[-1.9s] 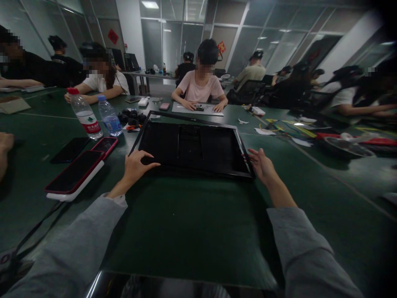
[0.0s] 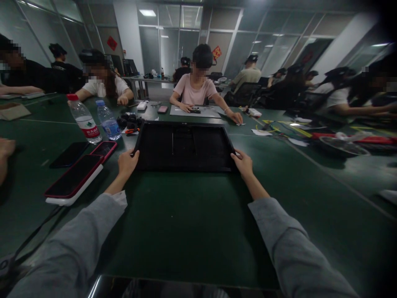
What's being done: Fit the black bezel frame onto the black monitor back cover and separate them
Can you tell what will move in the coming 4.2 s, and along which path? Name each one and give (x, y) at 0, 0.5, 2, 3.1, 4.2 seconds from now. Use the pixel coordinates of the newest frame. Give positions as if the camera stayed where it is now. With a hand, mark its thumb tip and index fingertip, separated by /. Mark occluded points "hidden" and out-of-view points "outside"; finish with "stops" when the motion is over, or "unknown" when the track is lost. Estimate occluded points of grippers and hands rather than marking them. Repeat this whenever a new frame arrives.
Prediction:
black bezel frame: (184, 146) (182, 144) (180, 145) (181, 146) (189, 155)
black monitor back cover: (184, 147) (183, 146) (180, 146) (181, 147) (186, 156)

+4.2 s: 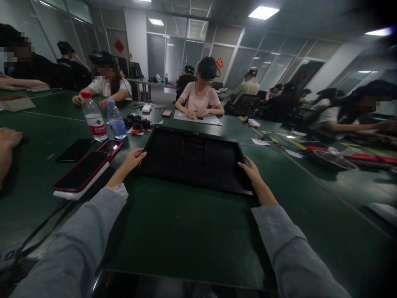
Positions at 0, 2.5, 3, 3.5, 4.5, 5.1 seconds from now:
black bezel frame: (195, 157) hidden (239, 133) (224, 134) (188, 142) (187, 154)
black monitor back cover: (195, 158) (285, 163) stops
left hand: (160, 153)/(157, 152) (156, 152)/(158, 153) (150, 146)/(147, 141) (158, 148)/(150, 140) unknown

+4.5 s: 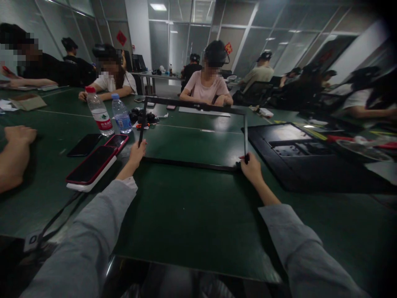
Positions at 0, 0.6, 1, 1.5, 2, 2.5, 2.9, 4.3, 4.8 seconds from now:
black bezel frame: (194, 135) (192, 148) (192, 148) (191, 148) (191, 148) (191, 148) (191, 148) (191, 145) (197, 121)
black monitor back cover: (301, 155) (301, 155) (301, 155) (301, 155) (301, 155) (301, 155) (301, 155) (301, 155) (262, 146)
right hand: (253, 160)/(254, 152) (250, 159)/(249, 155) (251, 161)/(250, 153) (251, 161)/(249, 154) (251, 161)/(246, 156) (252, 161)/(246, 156) (252, 161)/(246, 156) (343, 180)/(395, 196) unknown

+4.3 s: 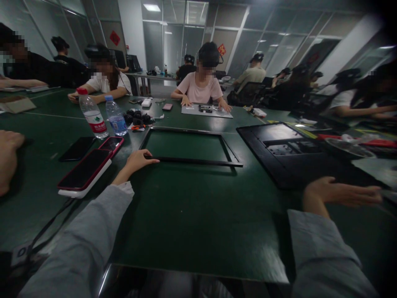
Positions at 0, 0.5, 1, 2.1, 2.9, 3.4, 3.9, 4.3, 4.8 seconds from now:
black bezel frame: (187, 147) (192, 123) (193, 108) (195, 142) (195, 143) (191, 143) stops
black monitor back cover: (292, 153) (257, 146) (227, 140) (195, 146) (195, 144) (192, 143) stops
left hand: (169, 162)/(162, 159) (167, 150)/(160, 151) (165, 147)/(157, 148) (175, 164)/(167, 160) (158, 151)/(157, 146) (154, 150)/(151, 146) stops

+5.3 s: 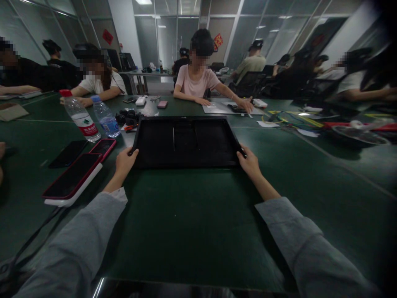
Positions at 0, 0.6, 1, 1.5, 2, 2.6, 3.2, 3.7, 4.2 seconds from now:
left hand: (148, 151)/(146, 149) (148, 151)/(146, 147) (145, 152)/(142, 147) (168, 159)/(169, 150) (176, 168)/(174, 153) (175, 165)/(174, 153) (175, 165)/(175, 153) (175, 165)/(175, 154) (147, 150)/(142, 142)

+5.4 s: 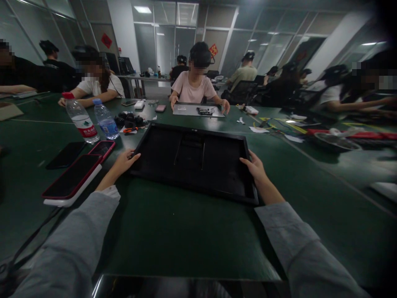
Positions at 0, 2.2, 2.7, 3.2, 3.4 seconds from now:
black bezel frame: (192, 160) (277, 130) (192, 132) (178, 143) (179, 151)
black monitor back cover: (192, 161) (292, 156) stops
left hand: (152, 155)/(149, 153) (148, 153)/(150, 152) (140, 143)/(139, 141) unknown
right hand: (251, 159)/(254, 150) (294, 149)/(293, 137) (279, 138)/(297, 119) (239, 157)/(239, 150) (237, 158)/(237, 155)

